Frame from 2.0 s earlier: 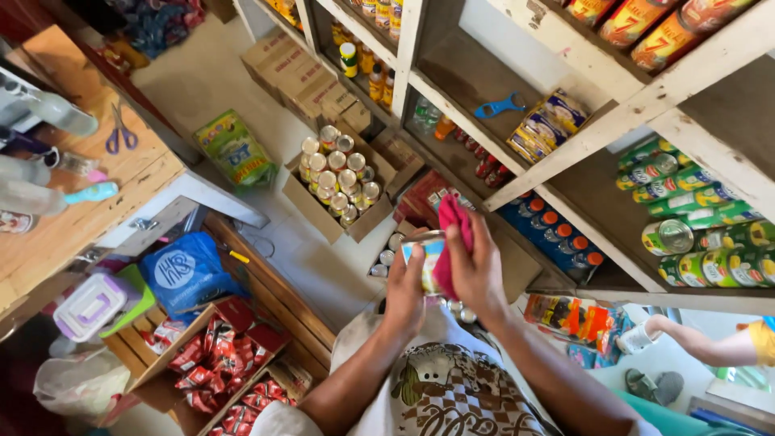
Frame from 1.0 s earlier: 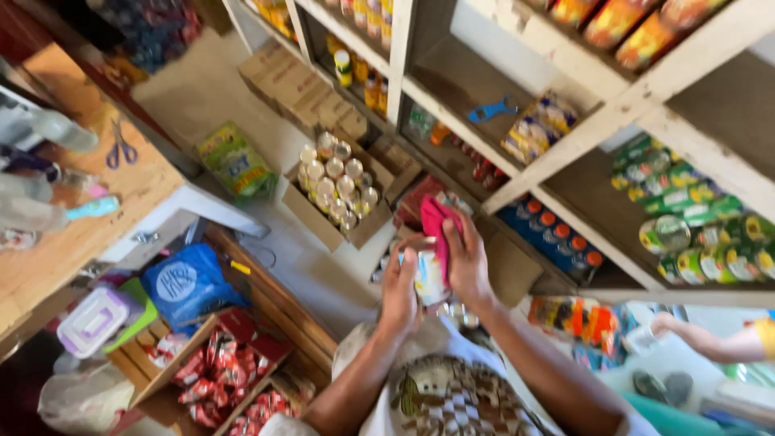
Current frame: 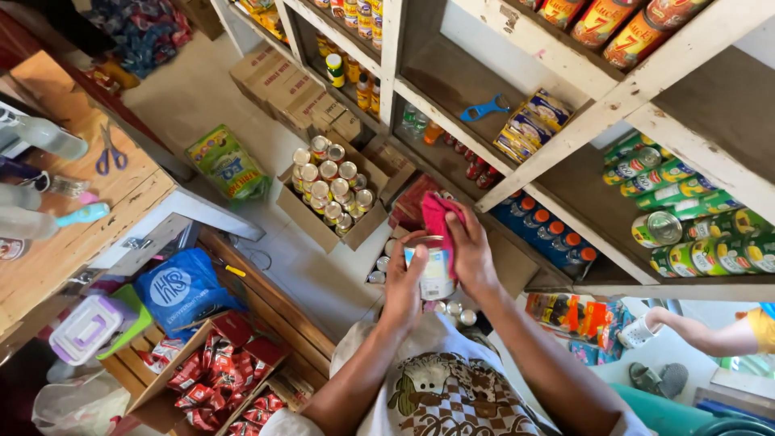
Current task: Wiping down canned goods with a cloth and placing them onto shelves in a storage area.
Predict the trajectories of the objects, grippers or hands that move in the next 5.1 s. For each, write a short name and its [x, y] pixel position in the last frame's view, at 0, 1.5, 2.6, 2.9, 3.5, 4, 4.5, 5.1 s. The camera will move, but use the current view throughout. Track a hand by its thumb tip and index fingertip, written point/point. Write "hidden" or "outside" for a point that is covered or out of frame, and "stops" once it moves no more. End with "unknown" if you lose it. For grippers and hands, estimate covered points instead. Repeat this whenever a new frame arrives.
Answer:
blue and white labeled can: [430, 266] [424, 252] [433, 274] [440, 289] [407, 263] [428, 272] [436, 268] [438, 265]
pink cloth: [438, 222] [451, 234] [456, 262] [459, 259] [442, 273] [442, 314] [460, 304] [490, 287]
left hand: [423, 246]/[423, 230] [437, 250]/[432, 244] [461, 294]/[435, 244] [436, 262]/[447, 251] [447, 291]/[404, 228] [453, 291]/[417, 240] [460, 276]/[415, 242] [475, 263]/[409, 253]
right hand: [449, 214]/[444, 201] [451, 227]/[451, 206] [450, 258]/[435, 248] [458, 253]/[438, 244] [430, 244]/[415, 234] [433, 246]/[418, 250] [438, 238]/[425, 254] [444, 238]/[443, 250]

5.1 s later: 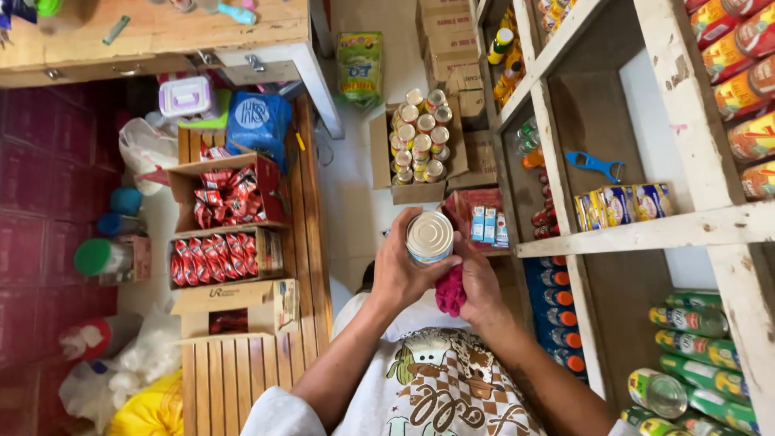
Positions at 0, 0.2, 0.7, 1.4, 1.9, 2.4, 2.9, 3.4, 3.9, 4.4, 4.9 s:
blue and white labeled can: [430, 239] [436, 249] [487, 291] [526, 322] [535, 319] [541, 319] [570, 329] outside outside outside hidden
pink cloth: [451, 289] [463, 297] [503, 324] [529, 354] [530, 357] [518, 369] [599, 433] outside outside outside outside
left hand: [459, 265]/[418, 208] [469, 273]/[423, 218] [512, 329]/[486, 257] [551, 362]/[529, 286] [561, 361]/[536, 286] [566, 363]/[546, 286] [592, 370]/[585, 300] outside outside outside outside
right hand: [453, 220]/[443, 228] [460, 238]/[457, 248] [513, 269]/[501, 278] [554, 304]/[535, 314] [559, 309]/[543, 316] [549, 330]/[530, 335] [643, 418]/[615, 407] outside outside outside outside

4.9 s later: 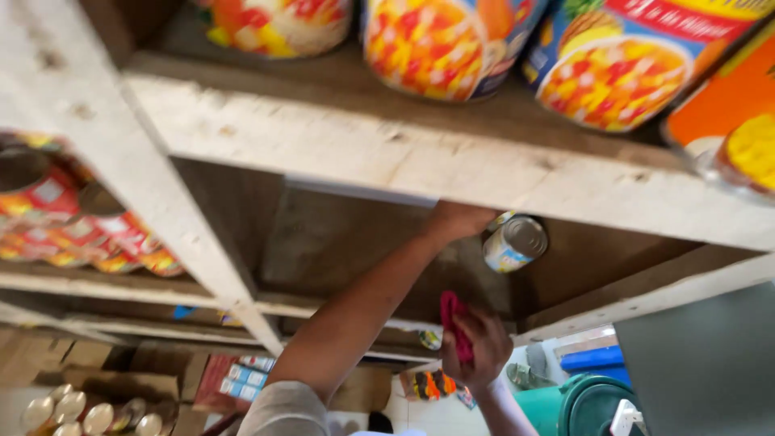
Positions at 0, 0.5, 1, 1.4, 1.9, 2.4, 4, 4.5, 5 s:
blue and white labeled can: hidden hidden hidden [502, 214] [511, 210] [507, 213] [489, 198] hidden hidden
pink cloth: [455, 322] [454, 338] [442, 335] [437, 336] [436, 334] [434, 327] [457, 297] [417, 342] [389, 373]
left hand: [497, 207]/[496, 185] [511, 208]/[508, 184] [513, 226]/[510, 202] [513, 216]/[493, 196] [506, 224]/[491, 202] [504, 221]/[490, 211] outside outside outside
right hand: [446, 332]/[457, 315] [447, 345]/[457, 329] [432, 338]/[442, 326] [426, 343]/[436, 326] [424, 340]/[434, 323] [423, 332]/[433, 315] [452, 299]/[457, 289] unknown

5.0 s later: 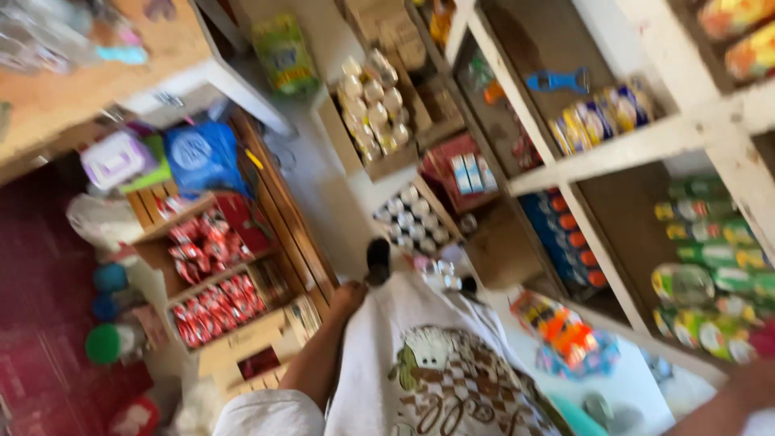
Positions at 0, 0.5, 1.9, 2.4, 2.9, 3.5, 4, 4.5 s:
pink cloth: [605, 318] [537, 301] [494, 269] [442, 240] [425, 222] [408, 203] [457, 250] hidden
blue and white labeled can: hidden hidden hidden [412, 202] [403, 189] [394, 196] [440, 245] [413, 304]
left hand: [368, 283]/[362, 284] [407, 334]/[403, 335] [408, 301]/[404, 305] [400, 279]/[399, 280] [390, 266]/[389, 269] [385, 263]/[384, 269] [405, 284]/[400, 284] [415, 307]/[405, 284]

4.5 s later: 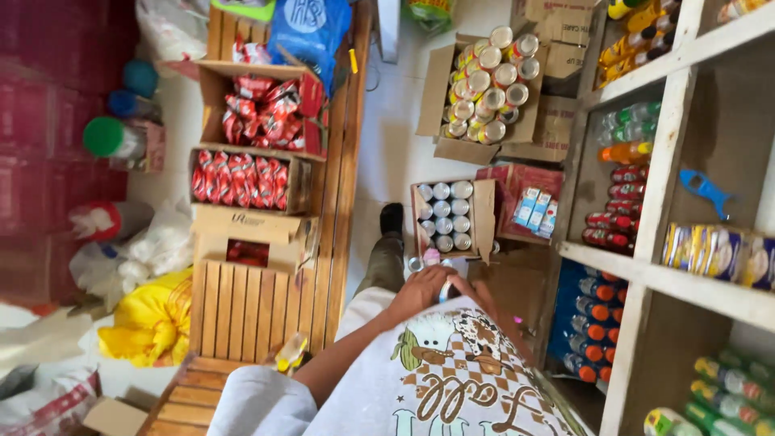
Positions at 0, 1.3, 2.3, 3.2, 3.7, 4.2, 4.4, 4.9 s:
pink cloth: hidden [508, 331] [501, 314] [663, 378] [774, 430] outside outside [773, 427]
blue and white labeled can: [447, 291] [493, 309] [491, 300] [455, 274] [371, 280] [351, 295] stops
left hand: [447, 294]/[456, 269] [423, 311]/[427, 300] [481, 320]/[496, 272] [452, 300]/[447, 261] [380, 289]/[369, 272] [359, 301]/[353, 298] [358, 300]/[349, 297] [356, 308]/[343, 303]
right hand: [452, 291]/[460, 275] [496, 329]/[505, 292] [491, 329]/[494, 286] [658, 367]/[681, 357] outside outside outside outside

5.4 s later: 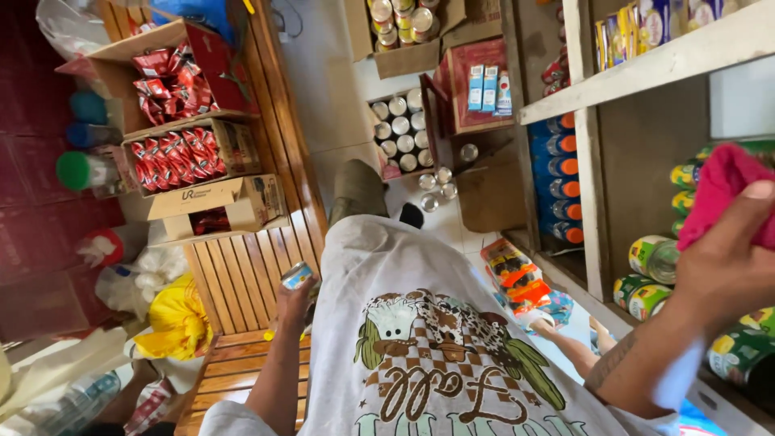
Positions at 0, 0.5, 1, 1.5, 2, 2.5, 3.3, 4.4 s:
pink cloth: [724, 194] [716, 182] [722, 170] [727, 180] [530, 200] [462, 210] [331, 197] [280, 233]
blue and white labeled can: [297, 277] [297, 281] [298, 284] [293, 283] [299, 260] [328, 236] [322, 213] [266, 220]
left hand: [313, 279]/[310, 279] [314, 284]/[308, 284] [313, 287]/[308, 284] [309, 285]/[303, 283] [320, 264]/[310, 253] [353, 240]/[335, 228] [292, 174]/[325, 177] [233, 211]/[264, 188]
right hand: [767, 189]/[746, 199] [754, 178]/[750, 171] [748, 161]/[733, 149] [761, 171]/[748, 147] [561, 176]/[557, 165] [480, 172]/[464, 173] [333, 205]/[316, 183] [290, 241]/[264, 226]

